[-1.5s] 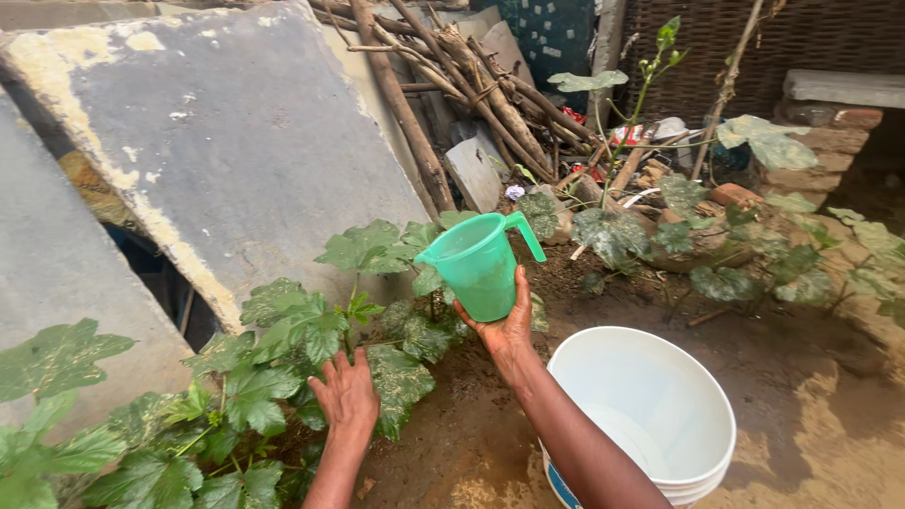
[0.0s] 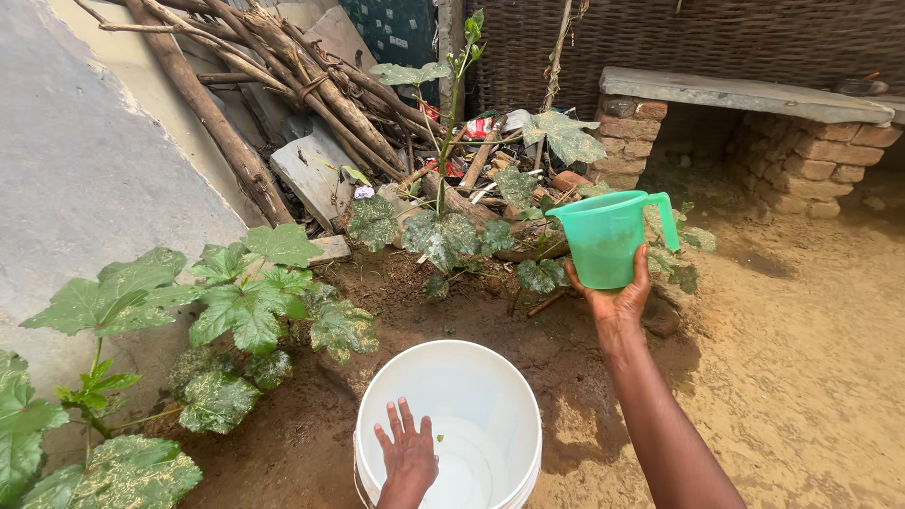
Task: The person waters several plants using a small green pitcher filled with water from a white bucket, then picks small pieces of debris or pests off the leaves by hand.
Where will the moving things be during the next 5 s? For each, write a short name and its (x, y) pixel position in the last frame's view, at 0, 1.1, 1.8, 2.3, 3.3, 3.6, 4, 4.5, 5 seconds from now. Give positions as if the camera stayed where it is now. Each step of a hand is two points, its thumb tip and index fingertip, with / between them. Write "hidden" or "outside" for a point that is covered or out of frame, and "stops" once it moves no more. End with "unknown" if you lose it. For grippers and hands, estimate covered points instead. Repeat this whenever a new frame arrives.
green plastic pitcher: (604, 242) (594, 266) (585, 272) (583, 270) (612, 252) (653, 259) (640, 266) (637, 260) (650, 261)
left hand: (433, 460)/(424, 421) (434, 461)/(416, 431) (433, 464)/(415, 438) (431, 465)/(413, 441) (426, 459)/(412, 441) (420, 454)/(413, 434) (403, 455)/(396, 445) (397, 456)/(389, 448) (400, 460)/(392, 453)
right hand: (642, 251)/(620, 243) (616, 273)/(624, 293) (603, 277)/(612, 290) (598, 275)/(616, 294) (637, 264)/(629, 263) (678, 271)/(673, 271) (658, 276)/(668, 290) (651, 267)/(658, 287) (664, 271)/(672, 286)

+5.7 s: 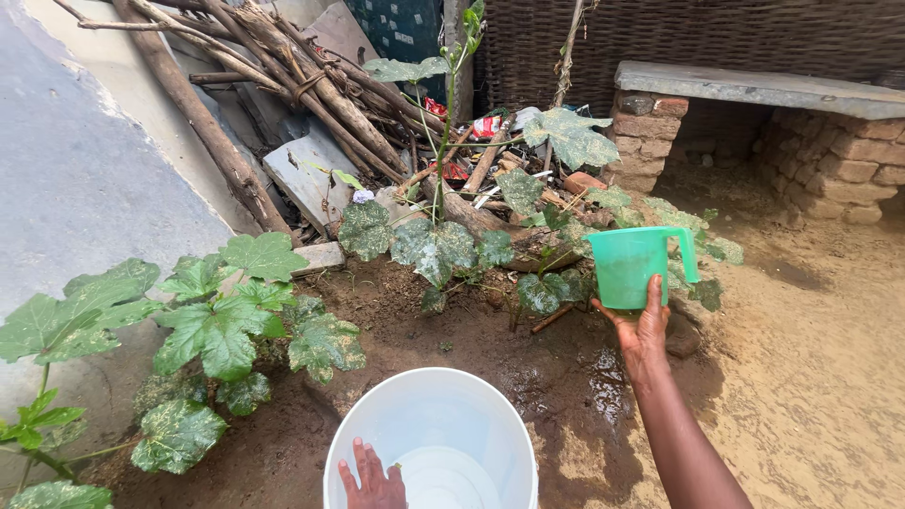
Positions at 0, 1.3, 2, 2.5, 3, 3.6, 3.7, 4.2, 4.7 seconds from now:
green plastic pitcher: (629, 267) (575, 253) (415, 260) (310, 277) (299, 275) (246, 290) (220, 305) (140, 354) (134, 362)
left hand: (396, 488)/(389, 478) (395, 484)/(398, 466) (268, 480)/(252, 437) (159, 506)/(169, 448) outside/(167, 452) outside/(165, 451) outside/(164, 455) outside/(162, 467) outside/(161, 462)
right hand: (654, 278)/(643, 279) (602, 270)/(589, 269) (446, 272)/(436, 262) (334, 287)/(343, 282) (310, 284)/(346, 291) (270, 300)/(285, 292) (246, 312)/(263, 303) (166, 362)/(191, 347) (169, 365)/(179, 352)

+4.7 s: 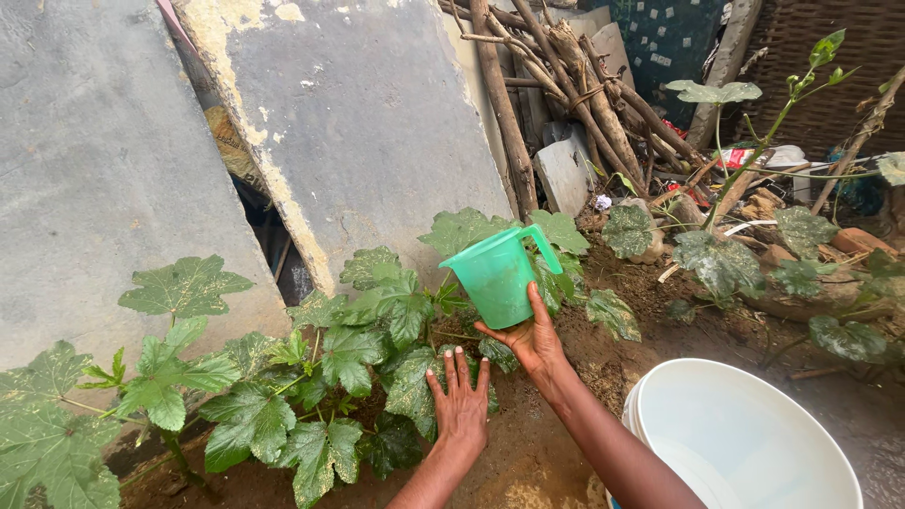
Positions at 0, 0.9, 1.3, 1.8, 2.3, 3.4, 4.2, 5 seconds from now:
green plastic pitcher: (496, 279) (485, 315) (404, 323) (387, 335) (410, 309) (201, 324) (358, 294) (487, 287)
left hand: (466, 421)/(480, 357) (399, 325)/(402, 310) (335, 338)/(334, 319) (315, 339)/(312, 324) (385, 320)/(351, 308) (248, 313)/(132, 359) (395, 304)/(297, 293) (514, 298)/(438, 278)
right hand: (535, 286)/(512, 282) (528, 319)/(506, 313) (445, 326)/(428, 320) (425, 338)/(411, 332) (454, 316)/(431, 309) (450, 320)/(417, 318) (494, 317)/(469, 316) (608, 340)/(584, 336)

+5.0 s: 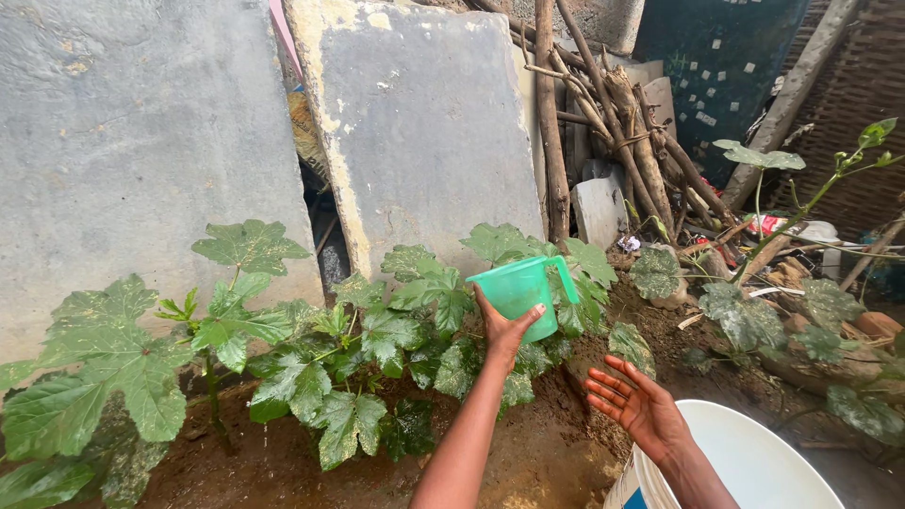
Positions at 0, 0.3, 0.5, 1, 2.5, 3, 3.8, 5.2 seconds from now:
green plastic pitcher: (518, 298) (501, 295) (498, 296) (546, 307) (580, 320) (519, 306) (514, 303) (498, 340)
left hand: (543, 311)/(472, 283) (526, 303)/(458, 285) (525, 305)/(456, 281) (574, 326)/(499, 281) (452, 322)/(431, 309) (436, 334)/(427, 325) (436, 335)/(435, 330) (442, 321)/(441, 323)
right hand: (629, 363)/(605, 358) (641, 370)/(617, 366) (635, 370)/(610, 365) (621, 375)/(599, 370) (607, 338)/(588, 328) (542, 319)/(532, 314) (540, 315)/(525, 311) (526, 350)/(517, 345)

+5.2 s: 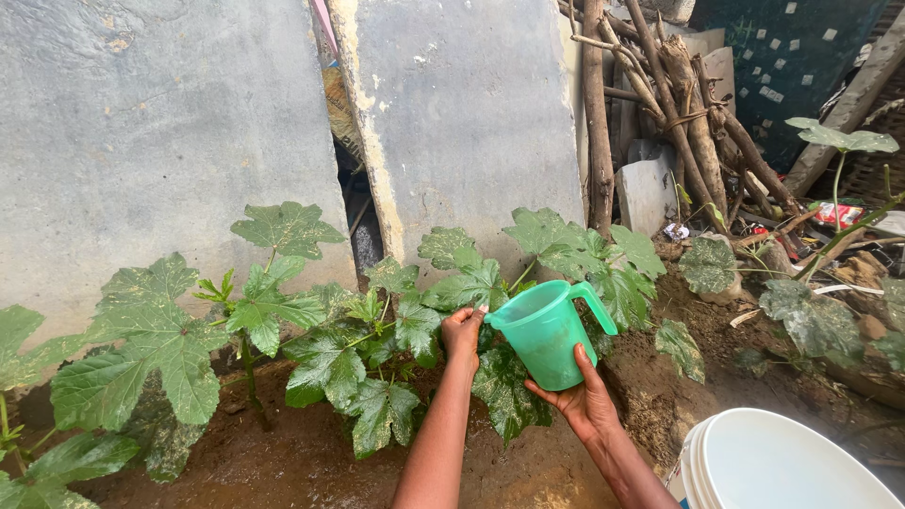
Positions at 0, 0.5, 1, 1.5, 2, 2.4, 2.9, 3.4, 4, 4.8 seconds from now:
green plastic pitcher: (544, 335) (566, 332) (562, 320) (576, 316) (598, 321) (533, 317) (462, 320) (477, 319) (493, 316) (479, 329)
left hand: (483, 309)/(481, 311) (486, 317)/(474, 306) (485, 327)/(479, 312) (478, 333)/(466, 322) (465, 328)/(464, 322) (383, 283)/(388, 268) (386, 310)/(389, 294) (404, 323)/(403, 299) (398, 344)/(404, 316) (419, 333)/(408, 325)
right hand: (577, 349)/(564, 341) (599, 349)/(579, 339) (592, 334)/(578, 327) (610, 334)/(588, 323) (639, 341)/(608, 328) (576, 336)/(548, 320) (498, 336)/(481, 324) (508, 334)/(496, 325) (528, 330)/(513, 320) (518, 342)/(500, 330)

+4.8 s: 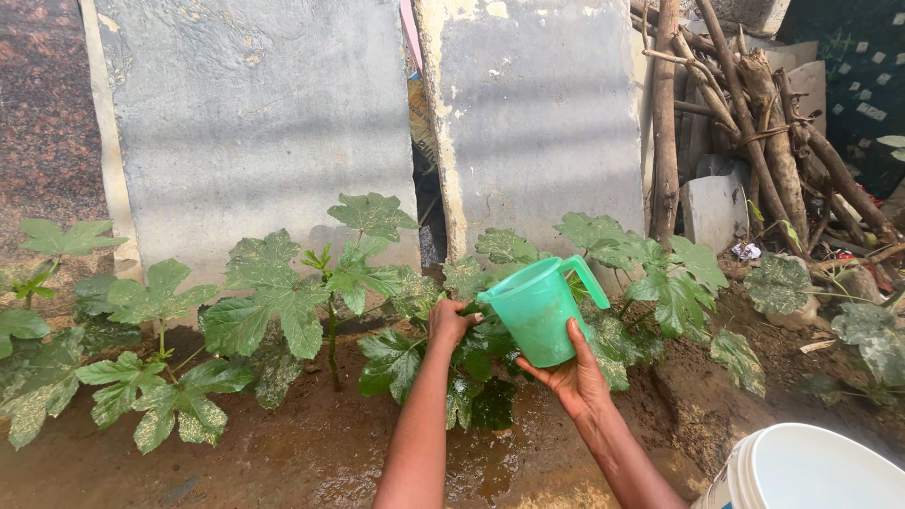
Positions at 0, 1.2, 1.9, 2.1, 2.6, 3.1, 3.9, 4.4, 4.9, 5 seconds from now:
green plastic pitcher: (536, 312) (541, 316) (543, 316) (545, 313) (587, 312) (627, 319) (525, 309) (599, 302) (687, 301) (696, 301)
left hand: (479, 318)/(469, 311) (490, 327)/(480, 318) (497, 325)/(484, 315) (491, 307)/(478, 316) (511, 310)/(519, 304) (473, 258)/(493, 263) (456, 300)/(452, 277) (433, 309)/(432, 279) (459, 299)/(453, 278) (467, 304)/(466, 276)
right hand: (572, 324)/(554, 317) (578, 329)/(562, 321) (580, 330)/(565, 322) (583, 328)/(567, 321) (630, 327)/(603, 317) (672, 336)/(640, 326) (562, 321)/(540, 314) (643, 316)/(606, 308) (742, 323)/(693, 303) (751, 323)/(702, 302)

